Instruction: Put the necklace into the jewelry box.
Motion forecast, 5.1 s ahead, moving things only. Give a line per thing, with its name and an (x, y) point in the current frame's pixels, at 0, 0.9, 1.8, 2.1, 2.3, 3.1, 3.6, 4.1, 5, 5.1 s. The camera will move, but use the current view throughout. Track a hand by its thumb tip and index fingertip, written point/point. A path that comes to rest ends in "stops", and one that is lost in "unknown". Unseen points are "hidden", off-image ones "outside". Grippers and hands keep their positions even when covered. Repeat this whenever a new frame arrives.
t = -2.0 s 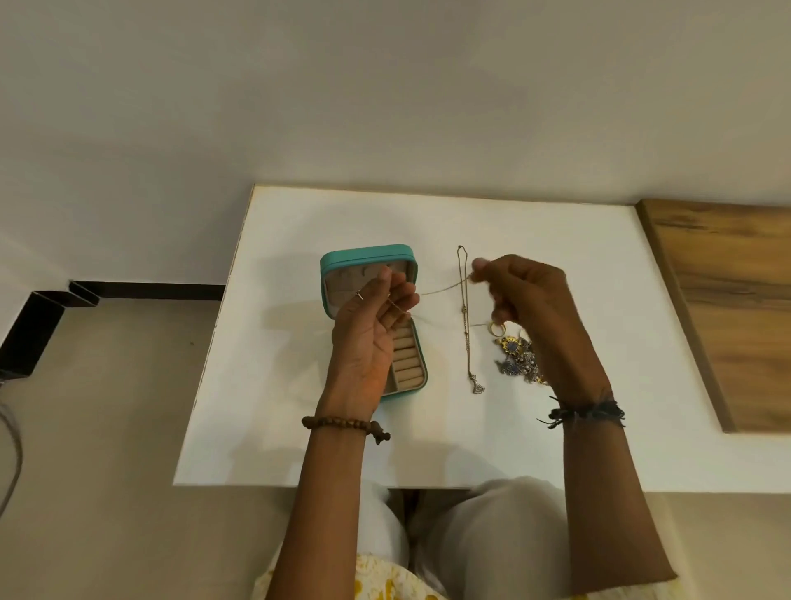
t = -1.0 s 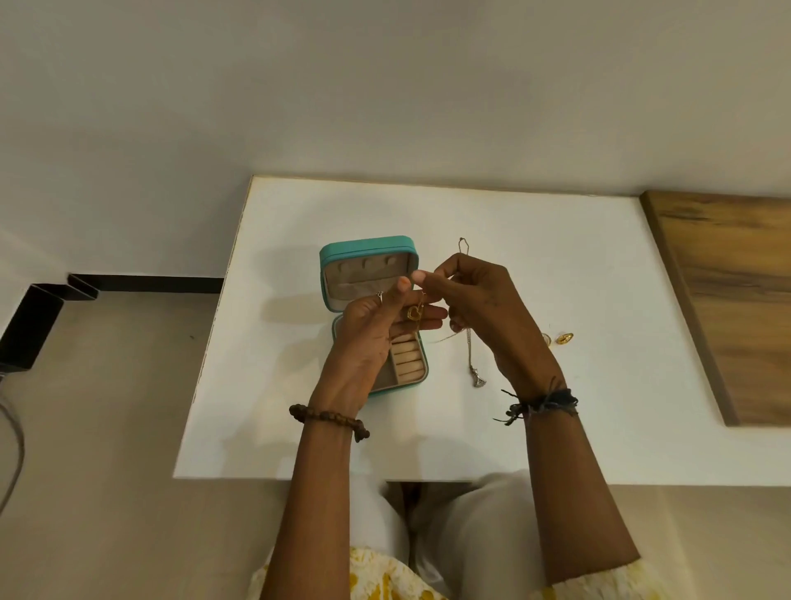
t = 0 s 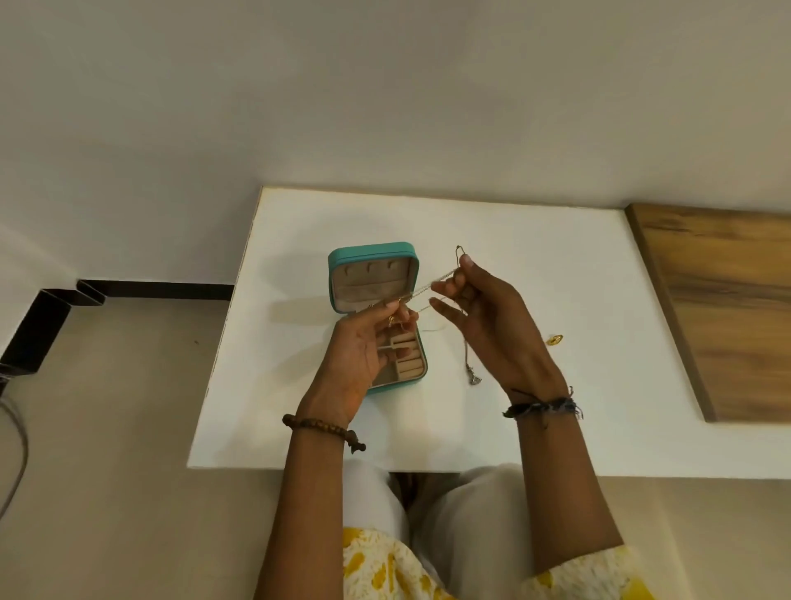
thin gold necklace: (420, 298) (373, 292) (376, 307) (375, 285) (374, 282) (372, 286) (371, 288) (367, 290) (372, 302) (372, 302)
left hand: (396, 303)/(415, 311) (352, 292)/(353, 310) (370, 283)/(365, 286) (367, 272)/(353, 278) (369, 268)/(361, 267) (356, 273)/(350, 276) (357, 281)/(342, 279) (369, 297)/(348, 298) (454, 330)/(452, 331) (453, 328)/(451, 330)
right hand: (457, 257)/(455, 284) (405, 262)/(398, 281) (389, 277)/(386, 279) (386, 264)/(391, 259) (391, 262)/(393, 248) (377, 265)/(394, 259) (382, 272)/(389, 264) (394, 289)/(397, 281) (482, 318)/(480, 331) (483, 315)/(480, 330)

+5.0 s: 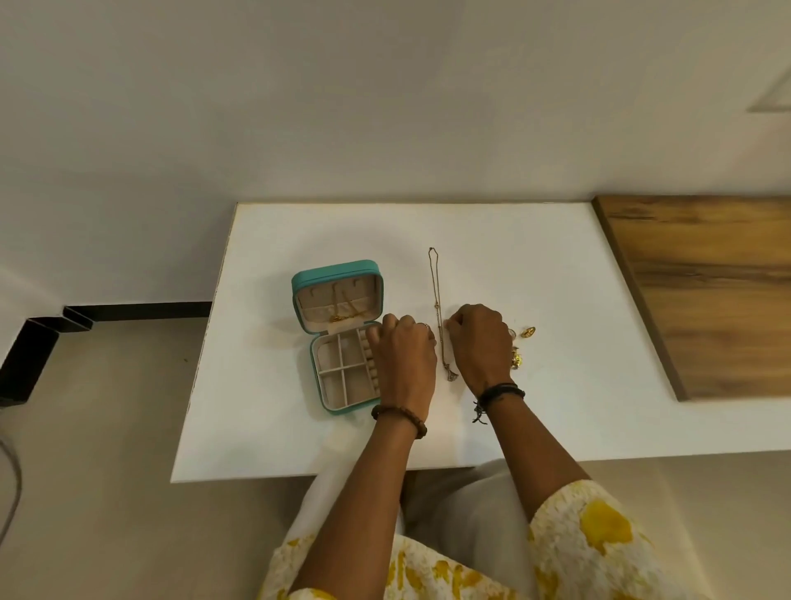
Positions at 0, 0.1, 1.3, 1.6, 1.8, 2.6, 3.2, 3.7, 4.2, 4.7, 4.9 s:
beaded chain necklace with pendant: (439, 315) (439, 315) (455, 333) (429, 312) (430, 295) (439, 317) (428, 293) (424, 302) (422, 295) stops
left hand: (427, 328)/(427, 329) (427, 326)/(426, 328) (453, 305)/(466, 294) (428, 263)/(434, 280) (378, 253)/(392, 251) (430, 282)/(448, 289) (395, 258)/(420, 262) (413, 279)/(425, 242) (431, 285)/(438, 255) (440, 292)/(442, 258) (435, 291)/(443, 263)
right hand: (455, 315)/(455, 328) (457, 312)/(456, 327) (460, 292)/(455, 288) (463, 290)/(450, 279) (461, 288)/(457, 307) (442, 285)/(452, 309) (440, 271)/(447, 298) (435, 319)/(417, 310) (439, 286)/(456, 261) (431, 275)/(450, 254) (426, 274)/(439, 247)

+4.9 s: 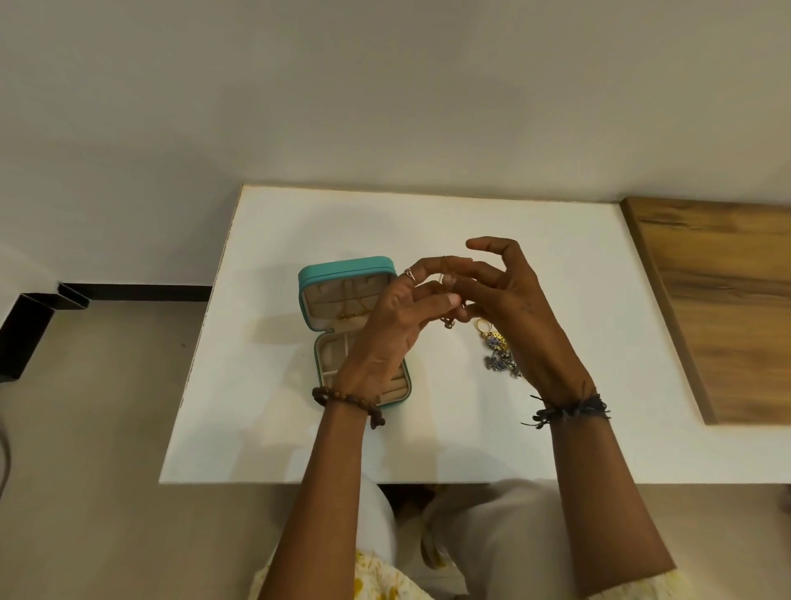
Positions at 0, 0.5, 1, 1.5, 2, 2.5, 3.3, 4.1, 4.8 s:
beaded chain necklace with pendant: (447, 303) (435, 292) (429, 292) (392, 292) (346, 322) (332, 295) hidden (335, 303) (331, 308)
left hand: (458, 296)/(469, 265) (418, 280)/(429, 271) (418, 284)/(424, 289) (378, 292)/(389, 279) (329, 313)/(328, 314) (316, 287)/(316, 294) (311, 281)/(315, 297) (321, 318)/(320, 318) (313, 331)/(301, 321)
right hand: (448, 276)/(463, 246) (457, 272)/(478, 255) (452, 276)/(447, 252) (402, 279)/(399, 253) (357, 302)/(352, 307) (336, 280)/(339, 282) (332, 286)/(339, 288) (353, 297)/(347, 286) (390, 302)/(385, 291)

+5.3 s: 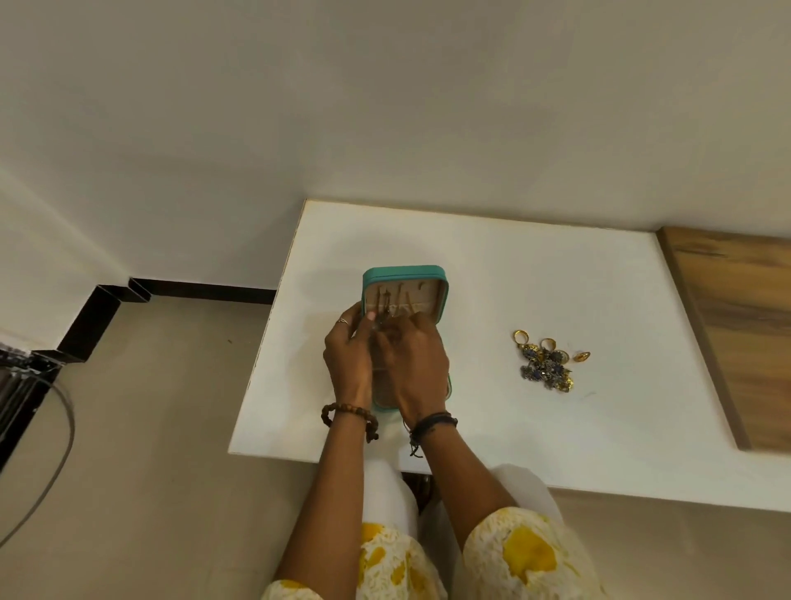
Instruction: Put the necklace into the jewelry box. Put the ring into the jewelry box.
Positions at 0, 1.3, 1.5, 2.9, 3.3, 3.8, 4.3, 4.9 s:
teal jewelry box: (405, 332) (416, 340) (430, 348) (451, 347) stops
gold ring: (520, 336) (520, 336) (520, 336) (520, 336) (521, 333) (526, 330) (494, 348) (472, 355)
left hand: (371, 312)/(368, 301) (374, 308)/(382, 311) (386, 302)/(397, 321) (501, 359)/(498, 358) (510, 353)/(505, 355) (502, 340)/(495, 348) (488, 347)/(485, 344) (464, 358)/(456, 344)
right hand: (383, 324)/(390, 320) (463, 386)/(458, 368) (479, 395)/(473, 376) (532, 340)/(530, 343) (544, 328)/(532, 328) (541, 326)/(528, 328) (507, 347)/(500, 349) (481, 356)/(479, 355)

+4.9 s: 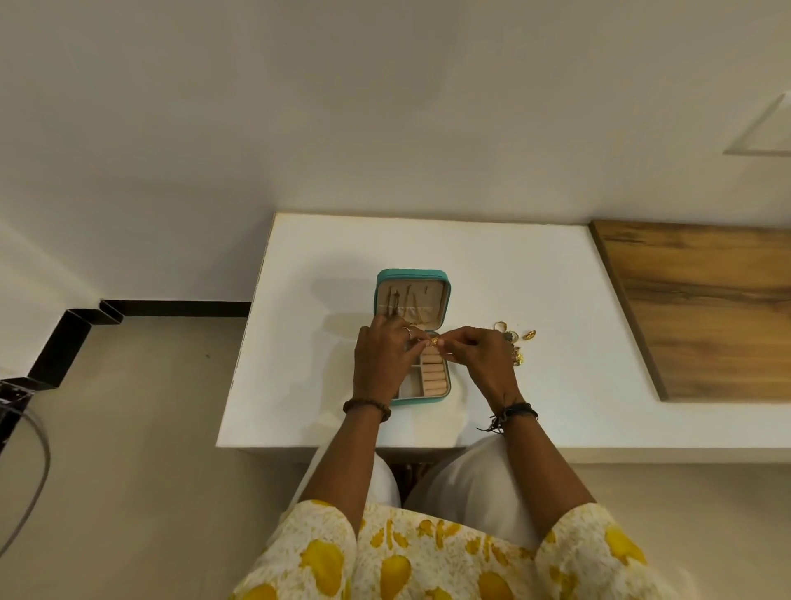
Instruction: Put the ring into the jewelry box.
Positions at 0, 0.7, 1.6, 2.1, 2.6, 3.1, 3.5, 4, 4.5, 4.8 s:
gold ring: (529, 335) (529, 335) hidden hidden (487, 319) (429, 344) (426, 349) (430, 352) stops
left hand: (426, 342)/(419, 331) (425, 338)/(418, 331) (449, 334)/(444, 334) (487, 328)/(489, 321) (483, 315)/(479, 314) (427, 343)/(423, 335) (424, 347)/(419, 338) (425, 341)/(417, 339) (428, 339)/(419, 337) (441, 331)/(435, 330)
right hand: (441, 339)/(440, 339) (441, 336)/(436, 334) (483, 330)/(482, 331) (517, 321)/(517, 323) (498, 315)/(492, 317) (433, 344)/(430, 337) (433, 345)/(428, 343) (437, 343)/(436, 336) (432, 347)/(453, 328) (458, 336)/(457, 332)

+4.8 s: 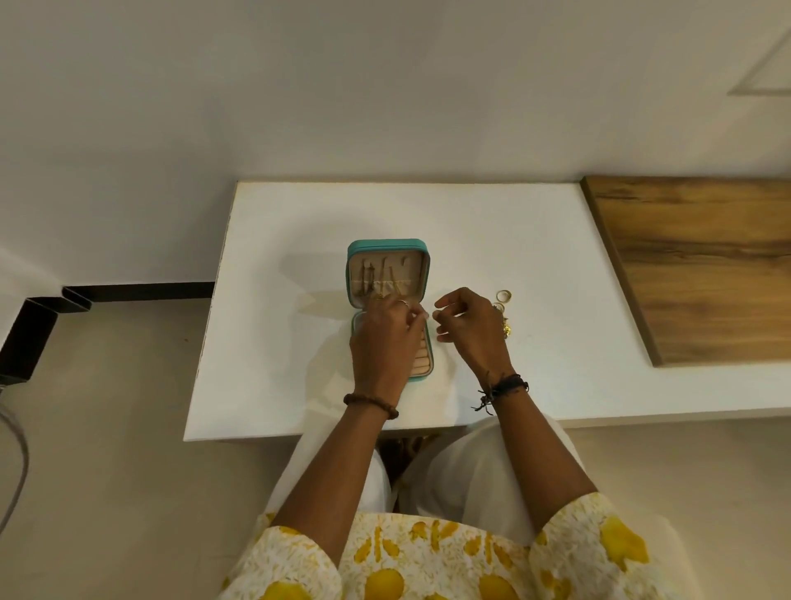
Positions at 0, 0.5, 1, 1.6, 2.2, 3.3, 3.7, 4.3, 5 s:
gold ring: (504, 296) (498, 294) (491, 292) (411, 332) (409, 342) (413, 346) stops
left hand: (420, 306)/(413, 305) (498, 300)/(497, 305) (487, 287)/(484, 280) (410, 330)/(408, 322) (407, 340)/(405, 328) (450, 326)/(450, 326) (474, 321)/(473, 302) (451, 330)/(453, 322) (409, 297)/(413, 295)
right hand: (439, 310)/(438, 307) (513, 289)/(519, 289) (499, 293)/(492, 295) (421, 329)/(415, 322) (415, 338)/(406, 335) (498, 325)/(493, 320) (500, 300)/(485, 295) (494, 307)/(492, 305) (499, 310)/(488, 306)

